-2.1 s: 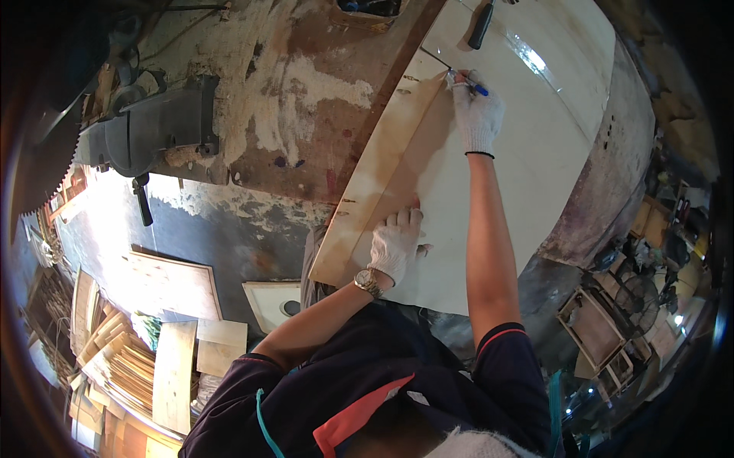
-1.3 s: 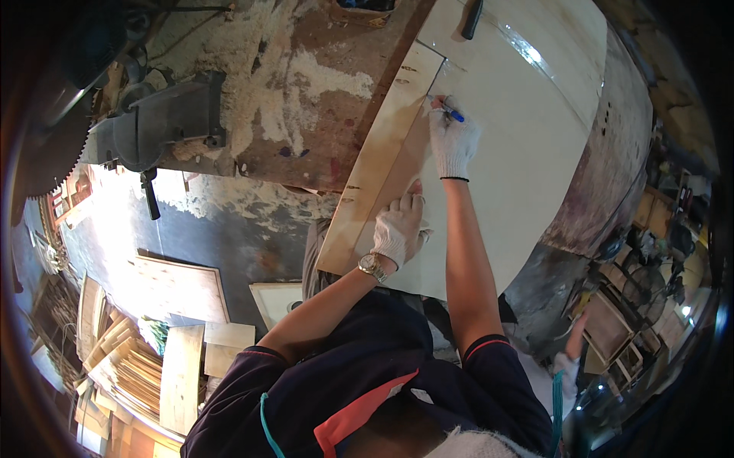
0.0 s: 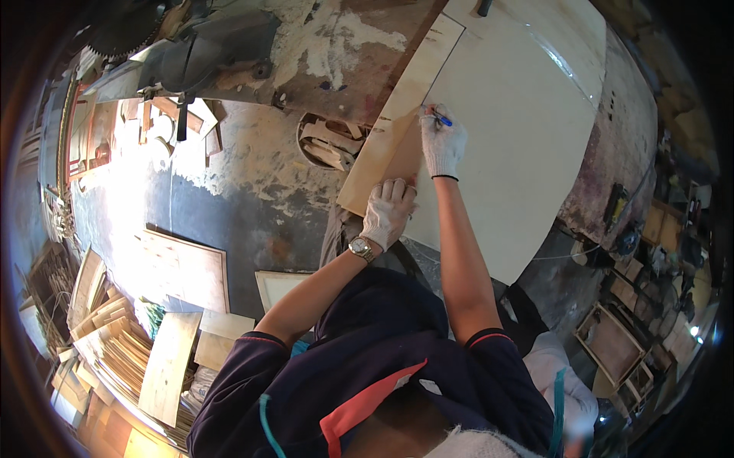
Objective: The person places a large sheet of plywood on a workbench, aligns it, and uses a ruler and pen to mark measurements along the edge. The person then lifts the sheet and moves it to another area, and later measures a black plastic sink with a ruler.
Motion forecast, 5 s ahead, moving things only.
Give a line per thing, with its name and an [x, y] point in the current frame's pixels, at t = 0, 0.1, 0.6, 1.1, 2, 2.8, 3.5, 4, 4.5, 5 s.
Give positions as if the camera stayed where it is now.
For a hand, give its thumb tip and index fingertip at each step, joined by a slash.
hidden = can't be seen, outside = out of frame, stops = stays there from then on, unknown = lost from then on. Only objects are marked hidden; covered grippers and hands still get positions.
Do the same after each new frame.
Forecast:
blue and white marker pen: [439, 117] [434, 119] [424, 136] [411, 158] [399, 189] [391, 203] [423, 217] [444, 216] [378, 175] [372, 180]
left hand: [415, 206]/[410, 191] [410, 209]/[406, 195] [391, 222]/[388, 208] [393, 225]/[388, 204] [385, 229]/[381, 211] [386, 224]/[377, 205] [386, 228]/[387, 198] [382, 219]/[375, 200] [383, 227]/[376, 207] [380, 230]/[374, 209]
right hand: [428, 109]/[428, 109] [424, 115]/[425, 116] [412, 130]/[415, 137] [407, 151]/[406, 156] [389, 184]/[391, 183] [380, 199]/[382, 199] [410, 213]/[410, 211] [430, 209]/[427, 209] [369, 180]/[380, 181] [366, 188]/[373, 184]

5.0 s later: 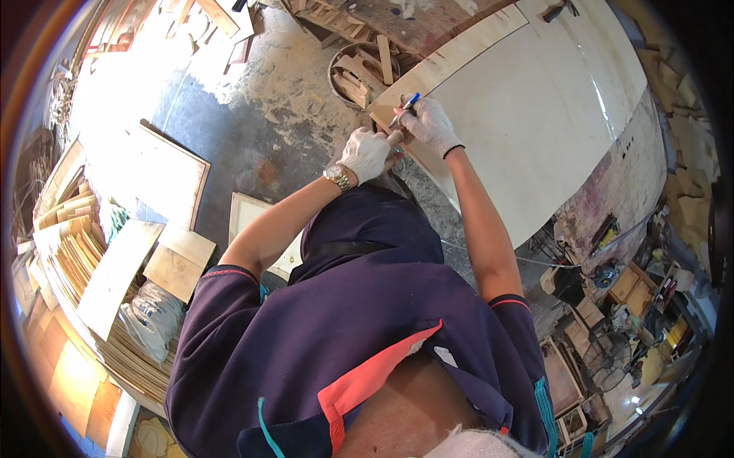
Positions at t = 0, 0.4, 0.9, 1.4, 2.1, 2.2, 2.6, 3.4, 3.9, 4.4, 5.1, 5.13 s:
blue and white marker pen: [405, 109] [436, 90] [462, 71] [518, 41] [540, 26] [544, 25] [529, 22] [526, 21] [540, 38] [554, 73] [485, 197] [484, 200]
left hand: [391, 162]/[392, 141] [398, 159]/[394, 138] [399, 165]/[393, 142] [398, 173]/[389, 148] [384, 177]/[387, 150] [385, 177]/[387, 150] [386, 178]/[386, 151] [387, 178]/[385, 150] [392, 176]/[384, 151] [392, 172]/[386, 149] [455, 95]/[486, 110] [457, 98]/[490, 113]
right hand: [397, 112]/[403, 113] [424, 92]/[432, 96] [455, 74]/[458, 75] [510, 41]/[511, 44] [536, 25]/[537, 26] [536, 22]/[535, 23] [520, 17]/[520, 17] [519, 17]/[518, 17] [533, 35]/[531, 34] [543, 59]/[538, 62] [476, 188]/[480, 184] [473, 190]/[479, 186]

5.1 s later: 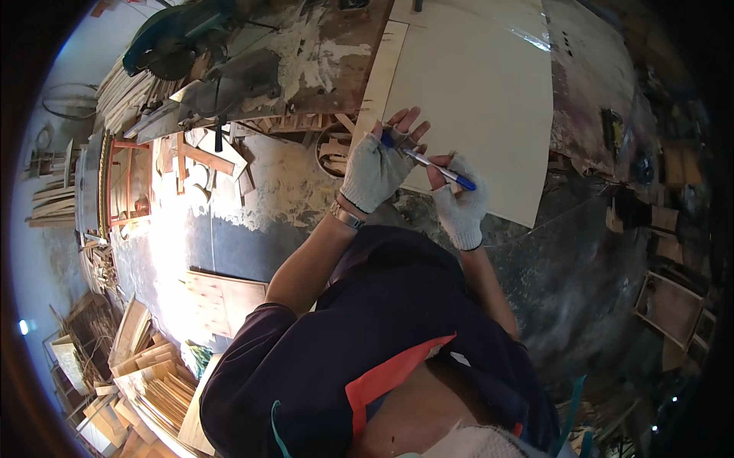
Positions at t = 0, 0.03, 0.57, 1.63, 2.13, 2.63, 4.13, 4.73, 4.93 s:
large cream template sheet with taped seam: [470, 86] [470, 86] [470, 86] [470, 86] [470, 86] [470, 86] [469, 70] [475, 70] [476, 71]
claw hammer with dark handle: [417, 5] [417, 5] [417, 5] [417, 5] [417, 5] [417, 5] [296, 65] [303, 69] [303, 69]
left hand: [374, 121]/[405, 113] [375, 122]/[407, 114] [410, 177]/[415, 192] [372, 137]/[370, 128] [400, 154]/[401, 144] [394, 108]/[392, 105] [303, 80]/[294, 87] [376, 109]/[377, 107] [379, 98]/[384, 91]

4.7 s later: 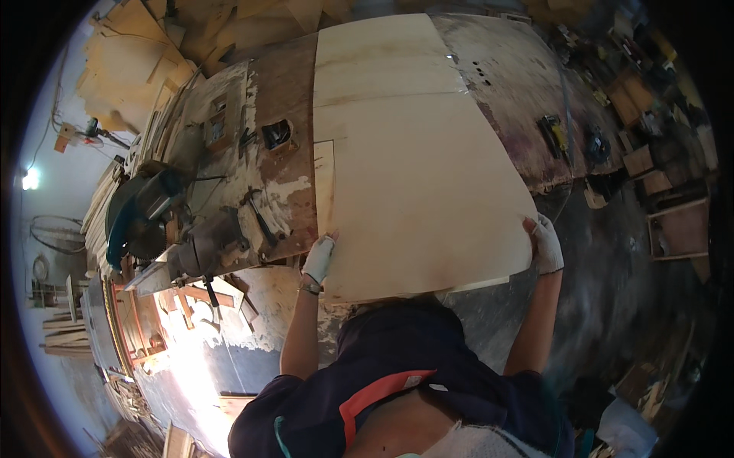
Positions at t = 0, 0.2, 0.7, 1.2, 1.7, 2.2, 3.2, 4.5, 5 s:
large cream template sheet with taped seam: [407, 155] [407, 158] [407, 184] [424, 270] [415, 288] [405, 226] [395, 206] [495, 127] [576, 170]
left hand: [333, 235]/[334, 230] [329, 233]/[332, 221] [335, 283]/[335, 264] [337, 378]/[341, 354] [320, 384]/[326, 360] [294, 327]/[292, 313] [279, 346]/[284, 342] [395, 258]/[370, 242] [498, 289]/[494, 279]
right hand: [525, 219]/[520, 216] [536, 228]/[530, 223] [542, 284]/[536, 277] [549, 365]/[554, 354] [579, 357]/[587, 330] [575, 251]/[568, 250] [471, 137]/[465, 118] unknown

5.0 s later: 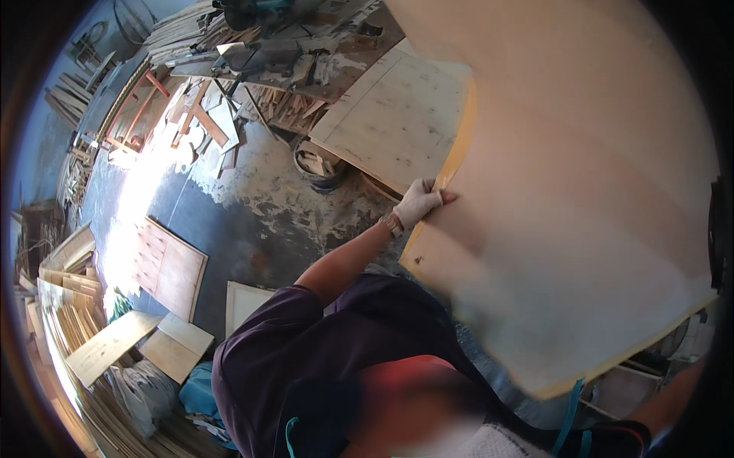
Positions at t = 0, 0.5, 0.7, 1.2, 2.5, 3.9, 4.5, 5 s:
large cream template sheet with taped seam: [568, 195] [491, 158] [441, 162] [426, 168] [587, 334] [599, 434] [600, 451] outside
left hand: [452, 196]/[453, 193] [384, 158]/[387, 159] [370, 169]/[370, 172] [325, 151]/[327, 152] [536, 248]/[539, 238] [607, 400]/[608, 399] [611, 423]/[612, 422] [605, 444]/[606, 442]

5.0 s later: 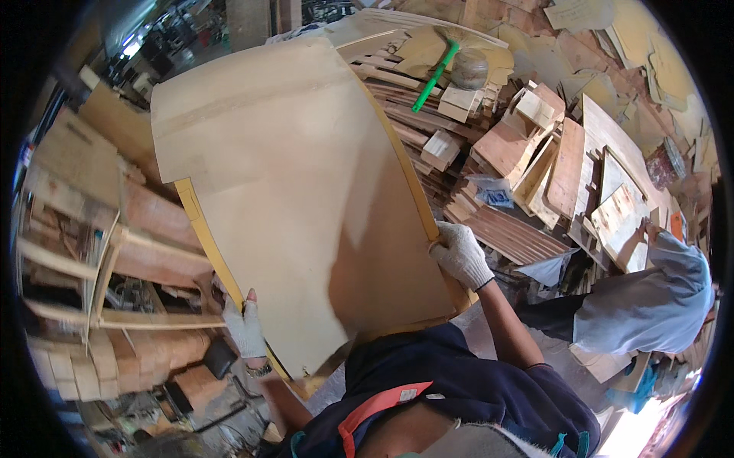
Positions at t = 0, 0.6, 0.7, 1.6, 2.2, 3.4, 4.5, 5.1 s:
large cream template sheet with taped seam: [298, 200] [311, 83] [321, 72] [366, 29] [377, 63] hidden hidden hidden
left hand: [250, 292]/[241, 283] [256, 157]/[250, 158] [260, 142]/[254, 143] [302, 46]/[300, 51] [331, 76]/[325, 67] [403, 334]/[405, 337] outside outside
right hand: [433, 247]/[426, 230] [418, 112]/[413, 103] [420, 106]/[416, 95] [419, 58]/[425, 58] [405, 115]/[427, 119] [305, 328]/[306, 336] [357, 404]/[354, 400] outside

